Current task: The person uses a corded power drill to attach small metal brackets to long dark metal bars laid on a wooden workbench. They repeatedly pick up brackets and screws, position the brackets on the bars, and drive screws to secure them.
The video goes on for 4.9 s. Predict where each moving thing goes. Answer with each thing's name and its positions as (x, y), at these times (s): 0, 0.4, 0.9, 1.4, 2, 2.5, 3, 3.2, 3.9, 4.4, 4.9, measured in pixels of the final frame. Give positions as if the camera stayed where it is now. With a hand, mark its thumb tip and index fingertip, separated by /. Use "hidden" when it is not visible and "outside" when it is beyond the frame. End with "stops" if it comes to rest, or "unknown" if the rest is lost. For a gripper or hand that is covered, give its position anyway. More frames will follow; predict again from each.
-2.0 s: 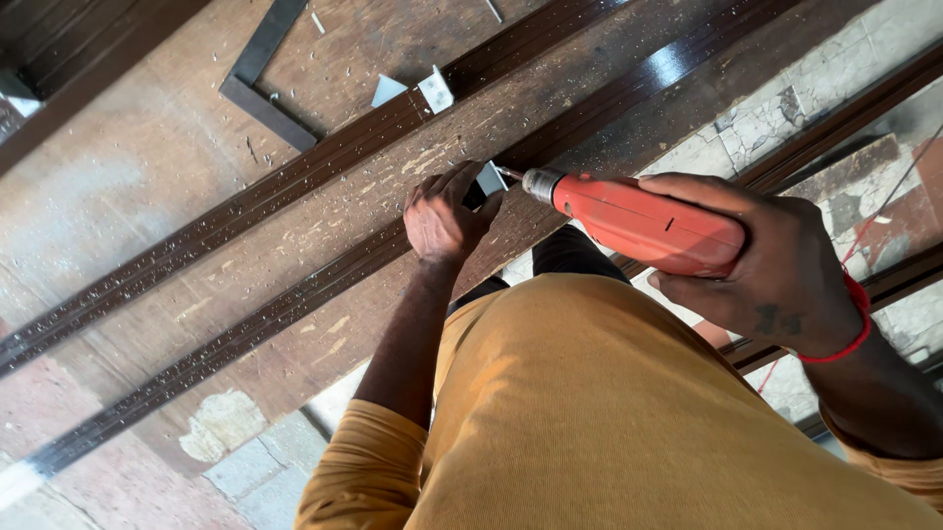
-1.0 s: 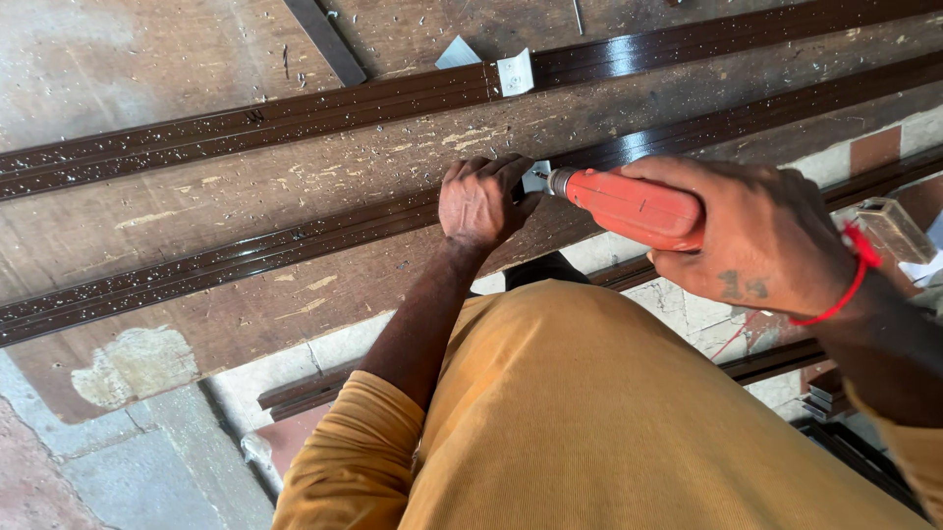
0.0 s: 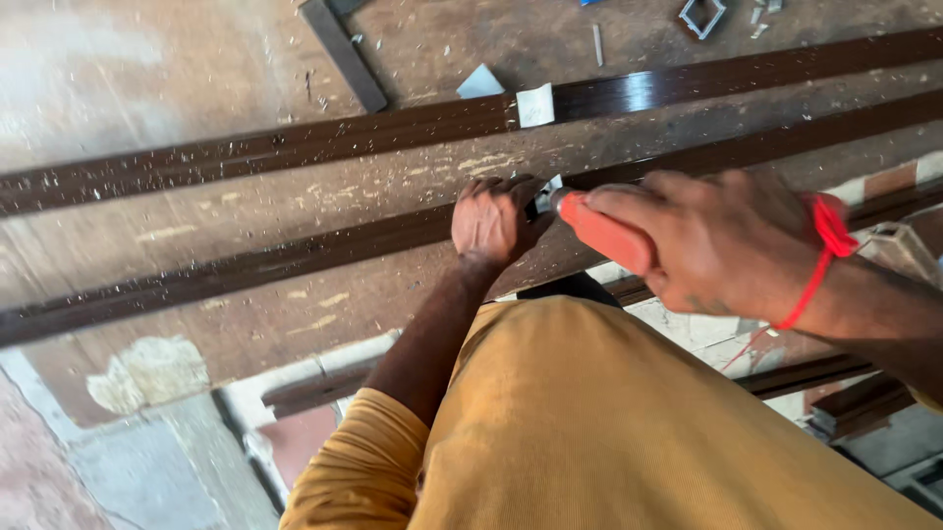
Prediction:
red corded power drill: (607, 231) (721, 271) (680, 293) (634, 317) (589, 326) (661, 309) (689, 251) (707, 247) (727, 240) (722, 281) (690, 326)
small silver angle bracket: (548, 194) (551, 220) (553, 208) stops
small metal screw: hidden hidden hidden hidden hidden hidden hidden hidden hidden (518, 162) (516, 199)
left hand: (551, 216)/(541, 180) (540, 230)/(531, 196) (508, 230)/(501, 191) (468, 235)/(467, 188) (469, 232)/(469, 183) (481, 231)/(483, 174) (673, 98)/(678, 82) outside outside (512, 161)/(521, 163) (500, 193)/(514, 206)
right hand: (660, 265)/(599, 194) (725, 308)/(723, 235) (676, 321)/(685, 269) (630, 361)/(658, 303) (576, 366)/(613, 317) (655, 346)/(689, 294) (693, 289)/(700, 219) (701, 277)/(710, 210) (734, 277)/(721, 204) (716, 321)/(741, 259) (683, 376)/(718, 300)

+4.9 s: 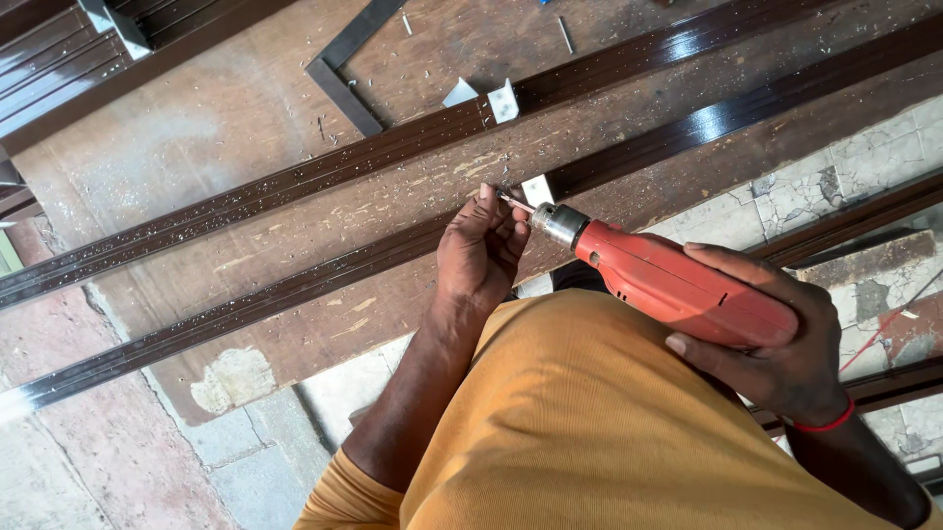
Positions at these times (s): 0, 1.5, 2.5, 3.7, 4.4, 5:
red corded power drill: (675, 286) (622, 260) (590, 252) (672, 236) (697, 200) (715, 196)
small metal screw: (498, 191) (532, 211) (515, 193) hidden hidden hidden
left hand: (482, 189)/(498, 198) (564, 220)/(536, 174) (563, 217)/(552, 183) (534, 214)/(529, 177) outside outside
right hand: (676, 340)/(699, 254) (636, 302)/(633, 224) (623, 285)/(582, 214) (679, 275)/(668, 202) (681, 240)/(689, 172) (715, 211)/(710, 186)

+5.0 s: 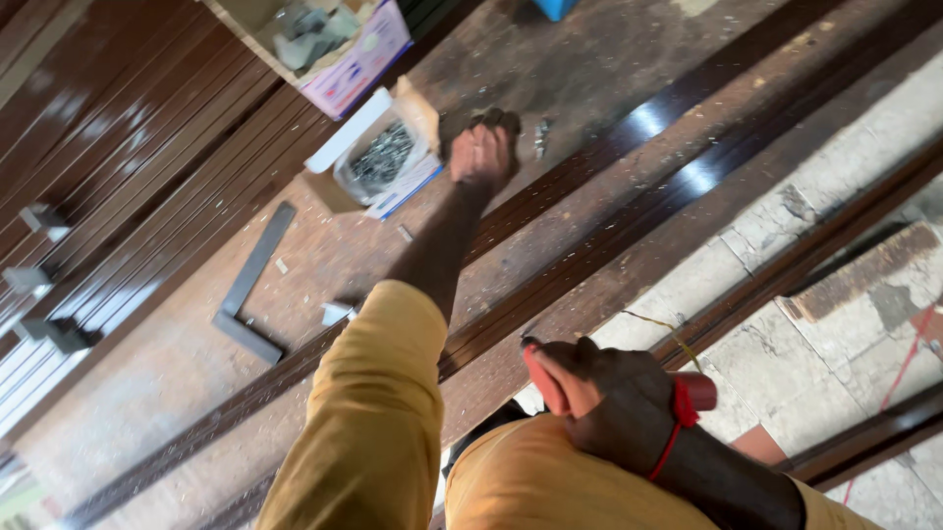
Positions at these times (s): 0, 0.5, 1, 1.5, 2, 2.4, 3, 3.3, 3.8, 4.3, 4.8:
red corded power drill: (551, 378) (553, 404) (493, 508) outside outside (487, 518) (464, 499) (457, 499) (431, 497) (443, 487) (469, 487)
small metal screw: hidden hidden (369, 399) (356, 438) (371, 443) (380, 434) (385, 428) (383, 429) (372, 431) (397, 405) (425, 400)
left hand: (510, 127)/(504, 124) (379, 348)/(389, 343) (351, 396)/(365, 400) (347, 437)/(356, 434) (362, 445)/(372, 438) (434, 414)/(398, 372) (446, 391)/(417, 359) (445, 384)/(421, 355) (426, 385)/(425, 358) (422, 398)/(422, 373) (415, 406)/(413, 381)
right hand: (554, 395)/(545, 369) (566, 445)/(548, 371) outside/(503, 480) outside/(508, 515) outside/(511, 520) outside/(490, 494) outside/(458, 471) outside/(449, 471) outside/(416, 466) outside/(427, 448) (495, 527)/(448, 449)

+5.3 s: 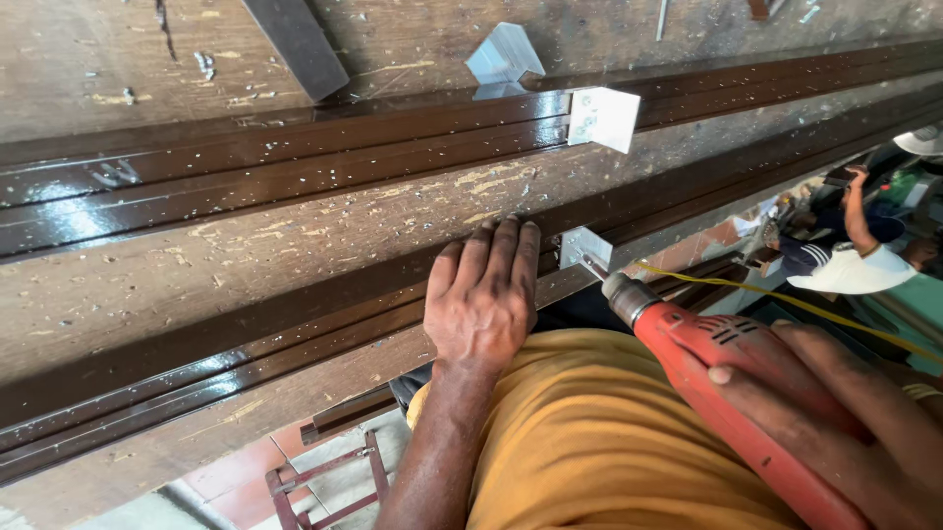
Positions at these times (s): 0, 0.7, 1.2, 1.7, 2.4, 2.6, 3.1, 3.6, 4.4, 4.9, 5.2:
red corded power drill: (744, 395) (741, 380) (725, 385) (705, 371) (724, 355) (675, 321) (647, 295) (637, 302) (662, 275) (721, 213) (711, 213)
long dark brown metal bar: (626, 218) (626, 218) (626, 218) (626, 218) (548, 150) (544, 128) (525, 95) (521, 114) (812, 32) (774, 27) (774, 27)
long dark brown metal bar: (663, 100) (663, 100) (663, 100) (663, 100) (663, 100) (663, 100) (619, 121) (678, 150) outside outside outside
small silver angle bracket: (585, 249) (585, 249) (585, 249) (585, 249) (530, 179) (537, 155) (524, 140) (564, 177) (859, 74) (854, 62) (854, 62)
small silver angle bracket: (504, 54) (504, 54) (504, 54) (504, 54) (504, 54) (504, 54) (504, 54) (504, 54) (504, 54) (504, 54) (487, 6)
left hand: (518, 255)/(522, 219) (519, 256)/(523, 220) (513, 251)/(519, 225) (508, 257)/(516, 221) (475, 191)/(463, 136) (473, 185)/(463, 90) (438, 173)/(446, 29) (346, 203)/outside (606, 136)/(630, 46) (623, 74)/outside (475, 30)/outside
right hand: (752, 429)/(728, 345) (752, 411)/(727, 333) (748, 419)/(724, 343) (722, 392)/(698, 319) (718, 386)/(747, 330) (670, 359)/(698, 299) (645, 331)/(667, 271) (627, 328)/(633, 278) (655, 306)/(667, 257) (729, 245)/(732, 187) (714, 243)/(717, 184)

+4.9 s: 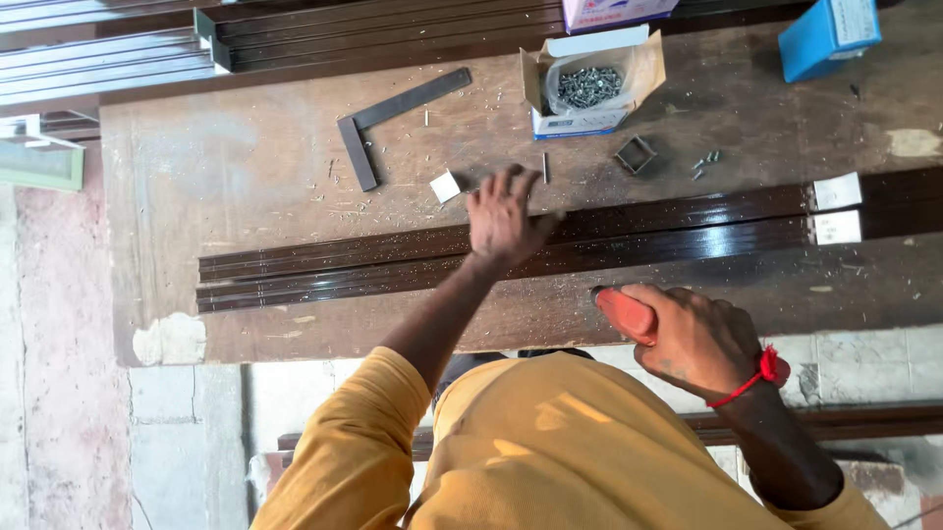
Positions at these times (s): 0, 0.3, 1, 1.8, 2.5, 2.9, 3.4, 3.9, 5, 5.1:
red corded power drill: (625, 312) (615, 311) (615, 311) (619, 307) (607, 304) (619, 315) (613, 309) (549, 303) (536, 288) (538, 289)
long dark brown metal bar: (878, 221) (878, 221) (878, 221) (878, 221) (878, 221) (295, 268) (275, 266) (500, 248) (427, 250) (427, 250)
long dark brown metal bar: (878, 187) (878, 187) (878, 187) (878, 187) (878, 187) (878, 187) (151, 249) (318, 227) stops
small silver angle bracket: (445, 187) (437, 176) (347, 210) (347, 210) (347, 210) (347, 210) (347, 210) (347, 210) (380, 205) (381, 206)
small silver angle bracket: hidden hidden hidden outside (345, 178) stops
small silver angle bracket: hidden hidden hidden outside (373, 97) (288, 173) stops
left hand: (560, 221)/(535, 172) (469, 198)/(448, 186) outside outside (318, 182)/(305, 148) (240, 263)/(202, 245) (273, 261)/(264, 243) (334, 258)/(305, 234) (368, 196)/(358, 185) (367, 190)/(357, 188)
right hand: (645, 347)/(629, 290) (628, 343)/(614, 286) (631, 345)/(614, 293) (633, 333)/(625, 303) (617, 340)/(611, 281) (613, 357)/(615, 308) (600, 348)/(618, 299) (541, 339)/(559, 279) (537, 314)/(543, 270) (539, 317)/(543, 268)

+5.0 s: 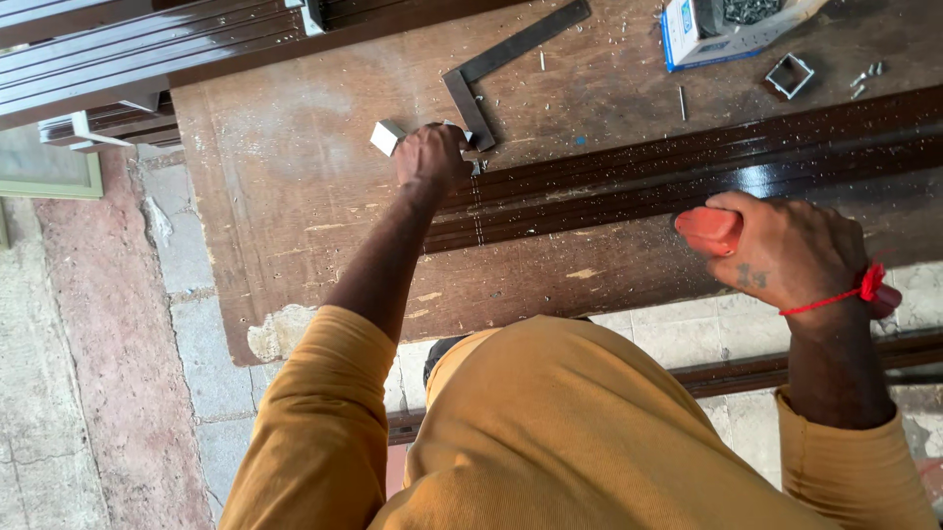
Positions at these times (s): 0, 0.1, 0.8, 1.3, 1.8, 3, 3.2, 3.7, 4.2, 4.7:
red corded power drill: (709, 230) (710, 231) (699, 234) (702, 236) (703, 237) (706, 235) (708, 234) (704, 238) (706, 250) (707, 251)
small silver angle bracket: (474, 166) (474, 168) (455, 195) (459, 193) (465, 195) (464, 194) (465, 193) (471, 196) hidden hidden
left hand: (464, 157)/(449, 147) (460, 152)/(446, 151) (446, 195)/(445, 175) (458, 214)/(455, 179) (466, 215)/(460, 180) (466, 214)/(460, 179) (467, 213)/(461, 179) (479, 165)/(490, 136) (817, 105)/(881, 87) (805, 106)/(804, 99)
right hand: (714, 257)/(715, 209) (716, 260)/(714, 207) (706, 266)/(704, 213) (707, 264)/(709, 212) (705, 268)/(708, 212) (709, 273)/(713, 213) (711, 270)/(714, 211) (707, 270)/(711, 217) (708, 274)/(717, 242) (700, 280)/(721, 229)

